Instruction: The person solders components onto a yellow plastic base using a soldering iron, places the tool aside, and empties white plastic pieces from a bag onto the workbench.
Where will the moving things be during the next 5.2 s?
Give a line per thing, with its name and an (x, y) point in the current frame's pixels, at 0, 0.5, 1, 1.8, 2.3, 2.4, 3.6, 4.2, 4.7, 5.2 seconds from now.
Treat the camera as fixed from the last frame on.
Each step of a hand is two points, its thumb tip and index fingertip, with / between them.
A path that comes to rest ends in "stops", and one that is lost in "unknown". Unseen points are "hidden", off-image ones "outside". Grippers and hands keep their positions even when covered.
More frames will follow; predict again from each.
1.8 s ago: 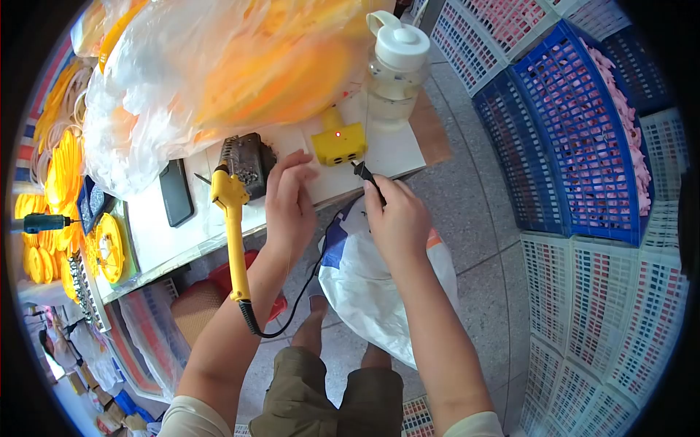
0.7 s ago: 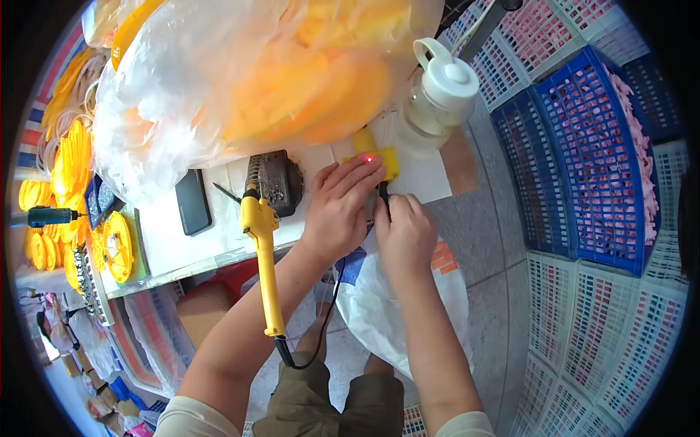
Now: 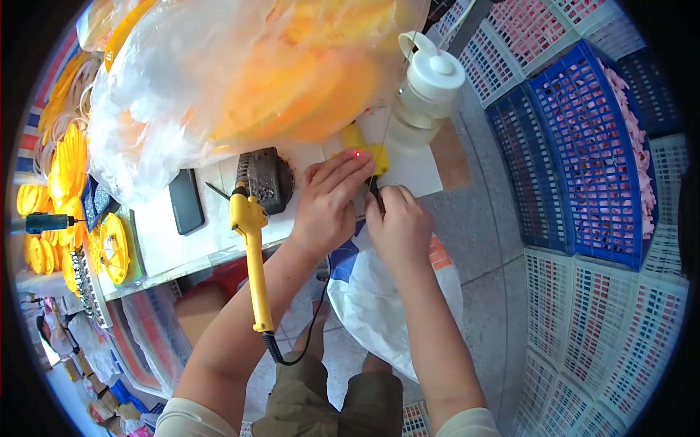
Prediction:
white woven sack with logo: (381, 300) (393, 295) (410, 305) (404, 278) (395, 269) (390, 266) (394, 273) (389, 277) (387, 278) (393, 275)
left hand: (345, 196)/(370, 164) (311, 261)/(335, 239) (330, 338)/(339, 332) (376, 301)/(379, 271) (382, 312)/(376, 273) (381, 316)/(374, 275) (376, 283)/(374, 277) (371, 266)/(372, 264) (383, 275)/(390, 266) (392, 288)/(388, 289)
right hand: (372, 200)/(384, 204) (433, 331)/(440, 319) (491, 325)/(505, 307) (438, 267)/(452, 249) (408, 292)/(412, 284) (399, 300)/(405, 291) (426, 246)/(436, 229) (421, 253)/(433, 238) (416, 272)/(427, 261) (413, 285)/(417, 275)

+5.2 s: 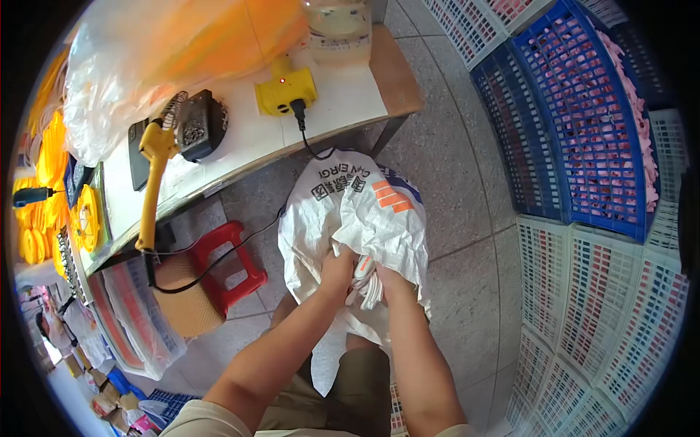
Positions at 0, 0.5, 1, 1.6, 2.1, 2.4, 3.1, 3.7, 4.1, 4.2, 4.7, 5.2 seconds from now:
white woven sack with logo: (353, 229) (348, 234) (350, 235) (344, 237) (337, 237) (337, 237) (337, 237) (337, 237) (337, 237) (337, 237) (337, 237) (355, 235)
bunch of white plastic pieces: (366, 282) (368, 286) (378, 288) (364, 274) (361, 275) (358, 287) (292, 346) (124, 193) (115, 171) (115, 181) stops
left hand: (350, 243)/(350, 247) (360, 257)/(355, 262) (366, 262)/(360, 257) (357, 262)/(345, 266) (350, 285)/(345, 283) (355, 312)/(350, 300) (265, 372)/(247, 351) (86, 197)/(95, 190) (66, 180)/(80, 166) (69, 200)/(78, 186) (236, 338)/(234, 330) (356, 248)/(336, 244)
right hand: (373, 239)/(382, 231) (388, 245)/(392, 236) (386, 229)/(383, 224) (366, 261)/(360, 259) (366, 281)/(362, 277) (372, 303)/(368, 289) (278, 370)/(278, 342) (91, 193)/(94, 189) (97, 161)/(102, 156) (98, 190)/(106, 174) (275, 325)/(276, 317) (396, 218)/(393, 212)

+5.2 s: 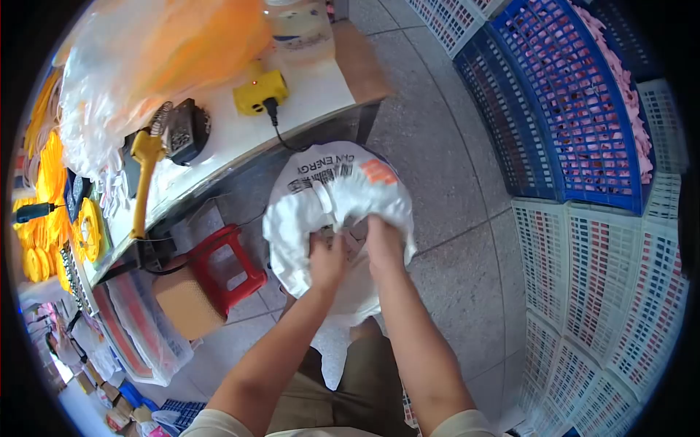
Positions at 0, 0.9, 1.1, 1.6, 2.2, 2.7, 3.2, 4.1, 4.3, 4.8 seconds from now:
white woven sack with logo: (339, 224) (337, 223) (338, 223) (340, 227) (355, 223) (352, 222) (351, 226) (366, 218) stops
left hand: (342, 238)/(324, 236) (307, 272)/(318, 263) (311, 291)/(324, 290) (324, 327)/(331, 326) (291, 336)/(291, 331) (318, 334)/(315, 325) (312, 354)/(311, 341) (236, 283)/(240, 280) (211, 296)/(208, 290) (178, 294)/(171, 288)
right hand: (377, 204)/(375, 199) (344, 230)/(349, 216) (337, 249)/(341, 237) (354, 255)/(359, 241) (354, 264)/(358, 249) (373, 238)/(380, 224) (359, 305)/(357, 292) (348, 310)/(346, 298) (287, 351)/(281, 341) (260, 250)/(264, 242)

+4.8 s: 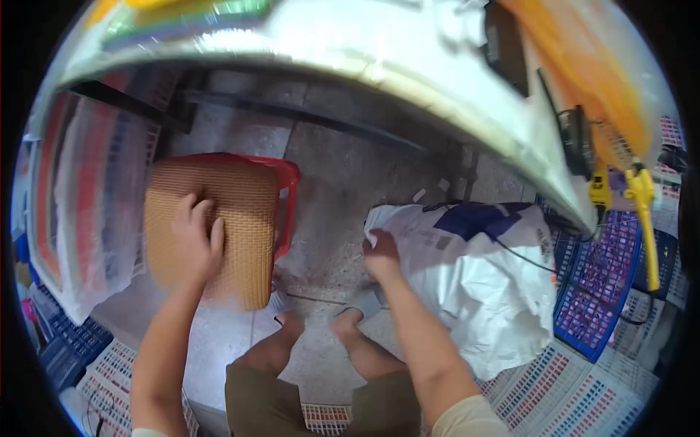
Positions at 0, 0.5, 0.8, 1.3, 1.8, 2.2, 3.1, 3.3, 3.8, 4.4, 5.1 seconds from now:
white woven sack with logo: (476, 279) (476, 279) (476, 279) (476, 279) (476, 279) (476, 279) (461, 265) (458, 265) (444, 273) (437, 274) (432, 279)
single white plastic piece with red stripe: hidden hidden hidden (336, 226) outside hidden hidden hidden hidden hidden hidden
left hand: (213, 224)/(207, 205) (198, 229)/(192, 205) (224, 222)/(209, 198) (210, 225)/(206, 205) (235, 301)/(222, 278) (319, 400)/(316, 383) (479, 267)/(471, 258) (479, 256)/(471, 251) (456, 255)/(446, 253) (445, 252)/(433, 251) (446, 259)/(434, 259)
right hand: (368, 240)/(373, 232) (409, 187)/(412, 188) (407, 185)/(409, 190) (332, 237)/(337, 234) outside (419, 400)/(427, 389) unknown

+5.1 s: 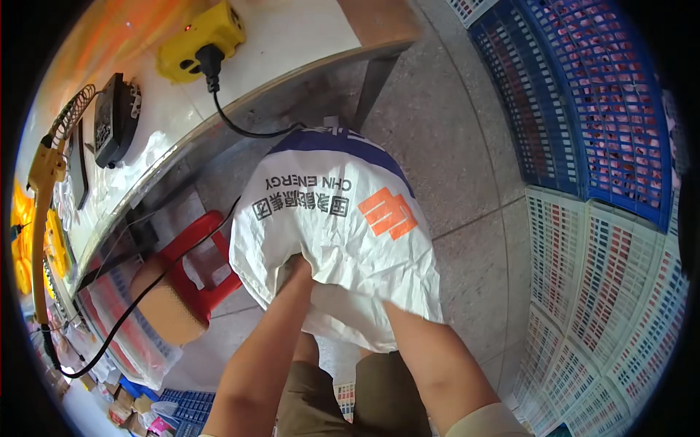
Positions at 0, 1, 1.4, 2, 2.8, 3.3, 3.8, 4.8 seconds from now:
bunch of white plastic pieces: hidden hidden (341, 289) (338, 312) (249, 387) (67, 246) (58, 173) (60, 182)
left hand: (302, 223)/(315, 220) (351, 263)/(337, 236) (352, 321)/(335, 310) (341, 347)/(328, 334) outside unknown

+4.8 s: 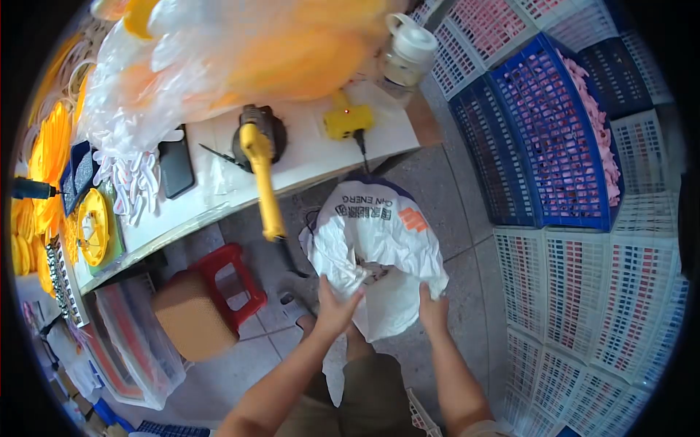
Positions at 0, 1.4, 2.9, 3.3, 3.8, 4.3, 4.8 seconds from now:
red stool with woven seat: hidden hidden (211, 305) (193, 304) hidden hidden hidden
left hand: (359, 295)/(323, 276) (328, 345)/(310, 334) (181, 332)/(177, 334) (154, 287)/(149, 279) (153, 249)/(154, 235) (147, 244)/(148, 231) (154, 243)/(154, 228)
right hand: (423, 285)/(428, 286) (425, 316)/(422, 320) (128, 274)/(120, 270) (110, 232)/(103, 227) (114, 191)/(112, 183) (100, 178)/(100, 178) (452, 410)/(468, 413)

